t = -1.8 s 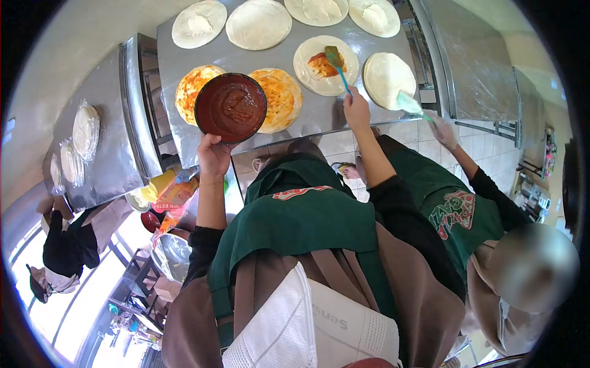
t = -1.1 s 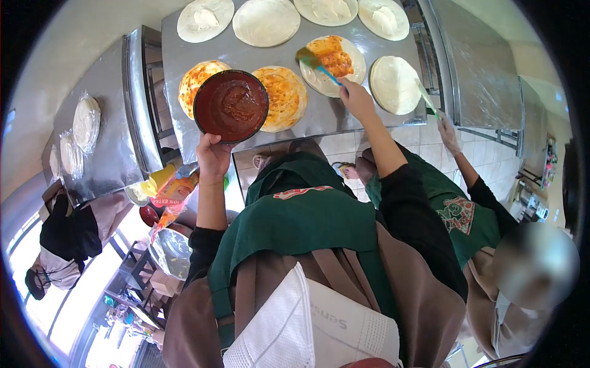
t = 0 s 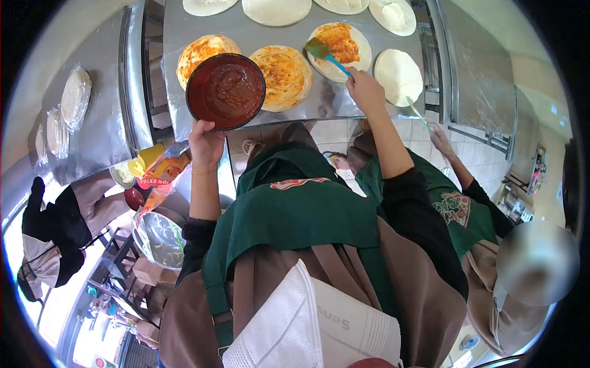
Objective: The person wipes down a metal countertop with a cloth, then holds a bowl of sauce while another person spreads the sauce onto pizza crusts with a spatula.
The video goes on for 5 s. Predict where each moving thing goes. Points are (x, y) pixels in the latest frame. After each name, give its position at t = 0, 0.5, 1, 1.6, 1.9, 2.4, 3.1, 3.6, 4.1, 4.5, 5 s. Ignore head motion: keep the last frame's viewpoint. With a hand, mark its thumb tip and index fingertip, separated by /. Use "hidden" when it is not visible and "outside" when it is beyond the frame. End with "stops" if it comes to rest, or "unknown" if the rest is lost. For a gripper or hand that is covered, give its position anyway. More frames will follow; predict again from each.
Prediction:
red and black sauce bowl: (226, 92) (220, 89) (223, 86) (235, 80) (235, 79) (241, 83) (238, 96) (242, 93) (244, 82) (246, 72) (249, 60)
blue silicone spatula: (336, 63) (357, 62) (377, 65) (369, 69) (356, 82) (361, 91) (349, 105) (387, 113) (360, 104) (355, 48) (376, 84)
left hand: (210, 123)/(209, 100) (203, 119)/(203, 98) (206, 118)/(210, 95) (215, 110)/(219, 90) (216, 109)/(219, 88) (220, 113)/(225, 93) (218, 128)/(222, 103) (221, 124)/(226, 100) (222, 112)/(227, 89) (225, 101)/(229, 80) (229, 87)/(233, 67)
right hand: (354, 82)/(352, 75) (371, 85)/(371, 75) (382, 80)/(383, 74) (375, 87)/(376, 79) (369, 105)/(369, 98) (364, 114)/(365, 107) (361, 129)/(362, 118) (388, 132)/(389, 125) (366, 128)/(366, 119) (370, 66)/(369, 57) (381, 98)/(382, 91)

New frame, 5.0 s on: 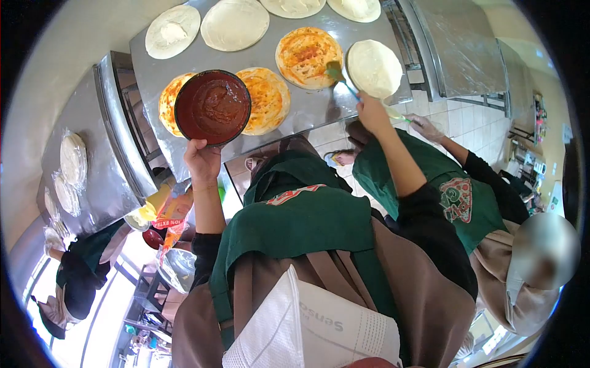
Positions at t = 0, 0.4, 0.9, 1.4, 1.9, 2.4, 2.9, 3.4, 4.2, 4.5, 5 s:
red and black sauce bowl: (213, 108) (217, 108) (211, 122) (214, 128) (237, 97) (260, 92) (265, 99) (295, 79) (324, 77) (310, 80) (303, 75)
blue silicone spatula: (350, 88) (347, 76) (316, 87) (321, 90) (347, 94) (300, 115) (294, 139) (325, 127) (380, 111) (395, 106) (387, 96)
left hand: (202, 141)/(201, 118) (205, 142)/(204, 117) (202, 155)/(200, 132) (204, 161)/(202, 138) (227, 128)/(217, 102) (241, 113)/(231, 87) (246, 117)/(242, 95) (275, 93)/(271, 80) (301, 91)/(301, 73) (287, 98)/(291, 78) (278, 95)/(284, 77)
right hand: (359, 102)/(358, 94) (354, 98)/(354, 90) (330, 105)/(327, 95) (344, 97)/(339, 90) (367, 116)/(359, 109) (318, 132)/(315, 122) (306, 150)/(300, 144) (335, 139)/(329, 131) (385, 130)/(387, 122) (391, 123)/(395, 117) (389, 115)/(392, 108)

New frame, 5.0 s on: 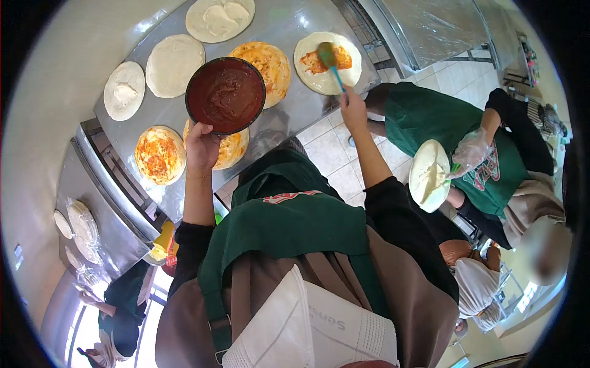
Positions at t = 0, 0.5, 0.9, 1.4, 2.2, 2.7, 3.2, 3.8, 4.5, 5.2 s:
red and black sauce bowl: (225, 96) (225, 96) (221, 96) (215, 104) (211, 110) (209, 113) (210, 113) (206, 117) (216, 105) (224, 91)
blue silicone spatula: (336, 75) (329, 70) (335, 66) (353, 93) (328, 114) (329, 108) (342, 109) (336, 112) (348, 117) (342, 93)
left hand: (206, 126)/(210, 105) (205, 126)/(208, 105) (202, 128)/(205, 105) (197, 137)/(200, 113) (193, 142)/(195, 121) (191, 146)/(194, 123) (192, 147)/(192, 122) (188, 151)/(189, 128) (198, 139)/(197, 114) (204, 123)/(206, 99)
right hand: (345, 96)/(347, 86) (340, 87)/(340, 78) (346, 84)/(345, 76) (367, 114)/(364, 104) (344, 131)/(343, 123) (341, 125)/(339, 114) (344, 131)/(345, 122) (345, 132)/(346, 120) (354, 136)/(356, 127) (348, 116)/(348, 105)

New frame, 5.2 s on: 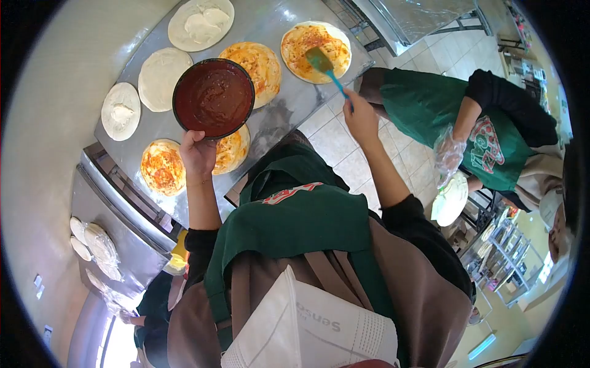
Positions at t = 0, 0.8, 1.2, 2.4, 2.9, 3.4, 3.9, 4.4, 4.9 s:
red and black sauce bowl: (214, 98) (215, 89) (214, 87) (192, 104) (194, 106) (195, 104) (192, 105) (189, 116) (194, 110)
blue silicone spatula: (336, 81) (353, 67) (364, 92) (350, 49) (324, 41) (313, 44) (304, 40) (297, 22) (328, 12)
left hand: (200, 133)/(198, 109) (200, 122)/(200, 101) (200, 119)/(199, 97) (184, 139)/(183, 117) (186, 139)/(184, 117) (186, 138)/(183, 117) (183, 140)/(181, 119) (184, 150)/(179, 130) (187, 143)/(182, 122)
right hand: (345, 104)/(343, 92) (360, 84)/(361, 77) (365, 109)/(364, 100) (355, 63)/(356, 55) (344, 53)/(339, 45) (339, 49)/(334, 41) (329, 37)/(321, 32) (317, 11)/(312, 12) (350, 16)/(346, 12)

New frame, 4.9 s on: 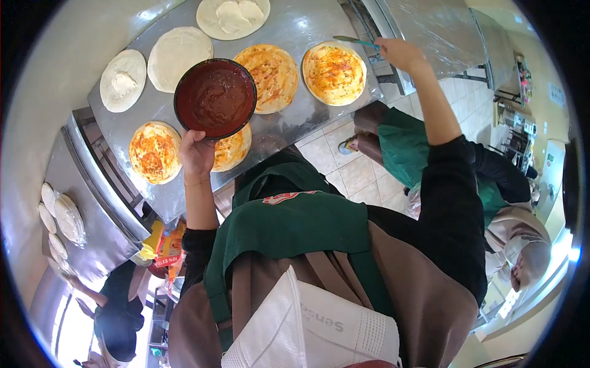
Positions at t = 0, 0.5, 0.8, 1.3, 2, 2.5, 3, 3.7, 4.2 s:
red and black sauce bowl: (215, 99) (229, 95) (243, 94) (239, 97) (239, 97) (240, 101) (244, 105) (236, 108) (219, 111)
blue silicone spatula: (363, 42) (383, 106) (350, 91) (361, 78) (334, 90) (365, 107) (371, 102) (349, 113) (335, 130)
left hand: (199, 133)/(198, 109) (206, 126)/(208, 102) (219, 127)/(221, 100) (218, 129)/(217, 101) (217, 130)/(217, 103) (218, 134)/(218, 106) (222, 137)/(220, 109) (215, 141)/(214, 113) (202, 141)/(205, 116)
right hand: (383, 52)/(379, 47) (394, 116)/(394, 111) (359, 111)/(360, 103) (363, 96)/(366, 88) (346, 108)/(346, 97) (370, 125)/(372, 117) (374, 121)/(376, 114) (359, 130)/(360, 121) (343, 150)/(344, 142)

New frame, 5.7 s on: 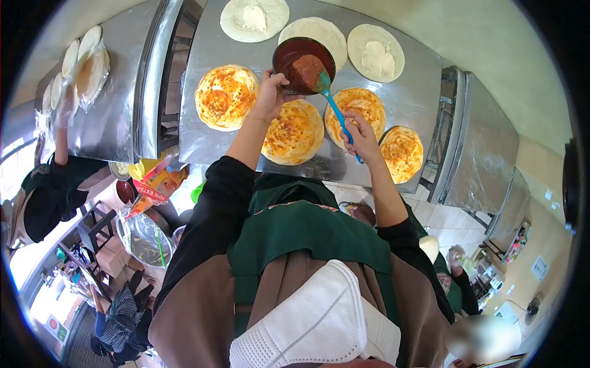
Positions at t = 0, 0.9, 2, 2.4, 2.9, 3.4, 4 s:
red and black sauce bowl: (303, 66) (207, 98) (188, 117) (191, 118) (192, 123) (191, 126) (199, 122)
blue silicone spatula: (335, 109) (329, 69) (302, 60) (305, 51) (307, 54) (322, 63) (320, 86)
left hand: (286, 80)/(281, 69) (193, 127)/(199, 104) (173, 149)/(177, 125) (175, 151)/(178, 128) (177, 155)/(178, 131) (177, 158)/(178, 135) (184, 153)/(186, 131)
right hand: (346, 122)/(340, 115) (331, 90)/(333, 81) (317, 73)/(317, 64) (321, 65)/(321, 57) (325, 73)/(324, 65) (339, 84)/(339, 76) (334, 101)/(335, 94)

